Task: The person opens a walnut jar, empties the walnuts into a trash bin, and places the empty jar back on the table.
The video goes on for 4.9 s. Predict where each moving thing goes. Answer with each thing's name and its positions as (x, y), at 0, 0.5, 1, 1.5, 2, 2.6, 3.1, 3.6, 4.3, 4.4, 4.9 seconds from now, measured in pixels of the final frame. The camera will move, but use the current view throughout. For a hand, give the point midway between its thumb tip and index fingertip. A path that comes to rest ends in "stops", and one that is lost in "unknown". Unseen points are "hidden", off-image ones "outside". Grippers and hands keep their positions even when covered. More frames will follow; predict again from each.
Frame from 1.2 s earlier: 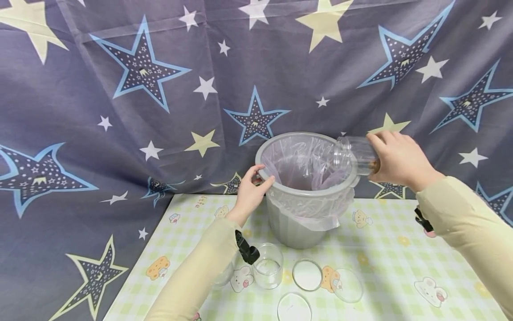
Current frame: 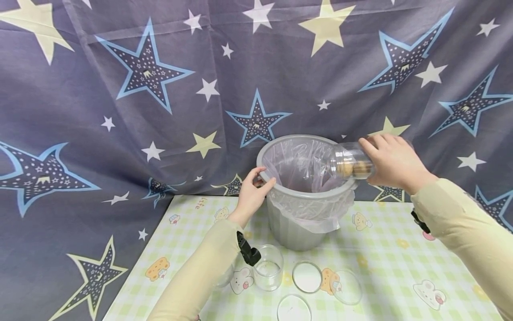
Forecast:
tall clear plastic jar: (366, 160) (364, 159) (362, 158) (360, 158) (357, 157) (364, 160) (383, 172) (387, 196) (387, 226) (387, 230) (385, 237)
brown walnuts: (353, 168) (350, 170) (346, 169) (310, 186) hidden hidden hidden hidden hidden hidden hidden
right hand: (357, 160) (352, 159) (348, 160) (349, 157) (354, 158) (362, 166) (372, 176) (375, 198) (379, 225) (380, 228) (379, 230)

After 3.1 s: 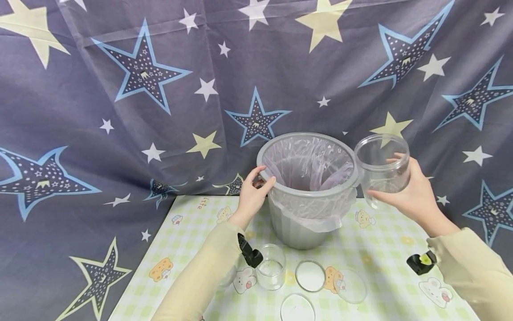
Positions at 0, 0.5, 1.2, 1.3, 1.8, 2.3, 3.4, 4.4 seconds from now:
tall clear plastic jar: (384, 169) (389, 194) (389, 223) (390, 228) (388, 235) (378, 233) (386, 242) (386, 240)
right hand: (374, 174) (377, 196) (382, 222) (383, 226) (382, 228) (373, 229) (382, 242) (413, 224)

